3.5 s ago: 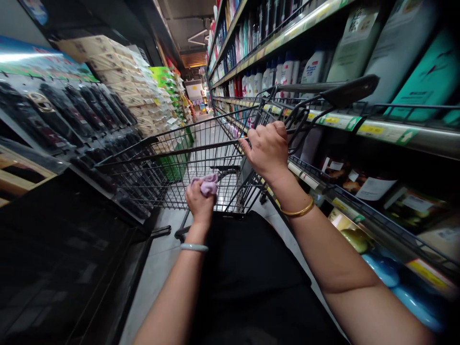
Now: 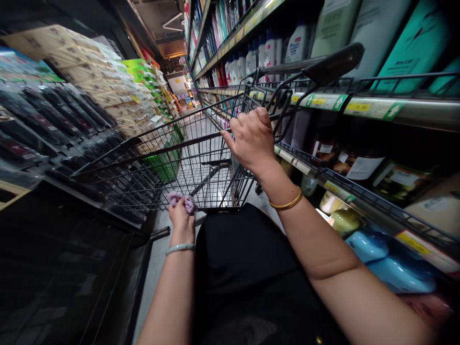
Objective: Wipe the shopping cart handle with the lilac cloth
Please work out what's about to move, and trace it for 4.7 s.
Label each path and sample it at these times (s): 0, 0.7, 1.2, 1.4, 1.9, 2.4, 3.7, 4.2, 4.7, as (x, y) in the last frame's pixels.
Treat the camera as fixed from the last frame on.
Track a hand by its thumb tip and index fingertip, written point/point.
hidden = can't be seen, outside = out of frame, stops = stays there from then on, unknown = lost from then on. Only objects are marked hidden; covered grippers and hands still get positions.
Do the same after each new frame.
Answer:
lilac cloth: hidden (218, 197) (214, 195) (208, 195) (218, 186) (228, 142) (213, 147) (210, 139) (187, 132)
black wire shopping cart: (190, 161) (190, 159) (188, 162) (188, 162) (188, 162) (194, 164) (173, 179) (169, 168) (167, 159)
right hand: (222, 130)/(231, 129) (221, 131)/(230, 131) (208, 179)/(203, 161) (211, 208)/(205, 192) (222, 193)/(216, 193) (225, 155)/(218, 155) (211, 156)/(204, 153) (206, 148)/(201, 145) (187, 142)/(184, 140)

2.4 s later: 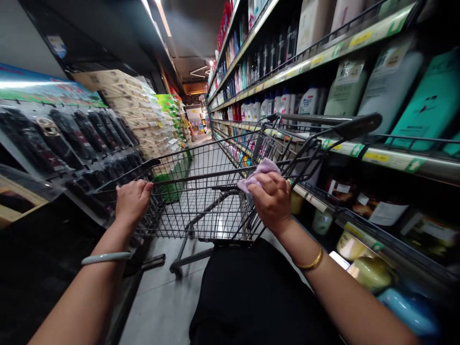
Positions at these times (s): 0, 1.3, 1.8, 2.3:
lilac cloth: (259, 175) (238, 176) (234, 168) (213, 160)
black wire shopping cart: (212, 189) (194, 204) (191, 192) (188, 182)
left hand: (151, 183)/(149, 190) (162, 193)/(159, 200) unknown
right hand: (255, 187)/(248, 187) (235, 185)/(229, 182) (229, 176)/(225, 173) (212, 168)/(209, 167)

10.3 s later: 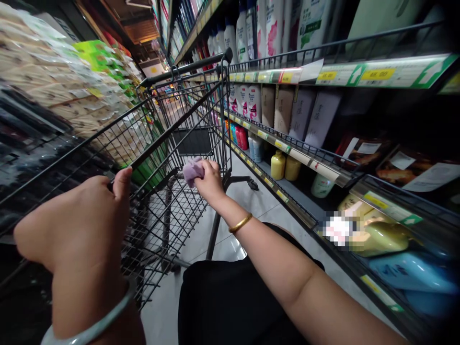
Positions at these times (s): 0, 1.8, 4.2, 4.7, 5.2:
lilac cloth: (193, 172) (130, 180) (174, 170) (185, 167) (206, 168)
black wire shopping cart: hidden (159, 165) (147, 170) (148, 173) (156, 172)
right hand: (199, 180)/(197, 168) (145, 198)/(139, 183) (179, 182)/(175, 172) (190, 176)/(189, 163) (204, 175)/(204, 169)

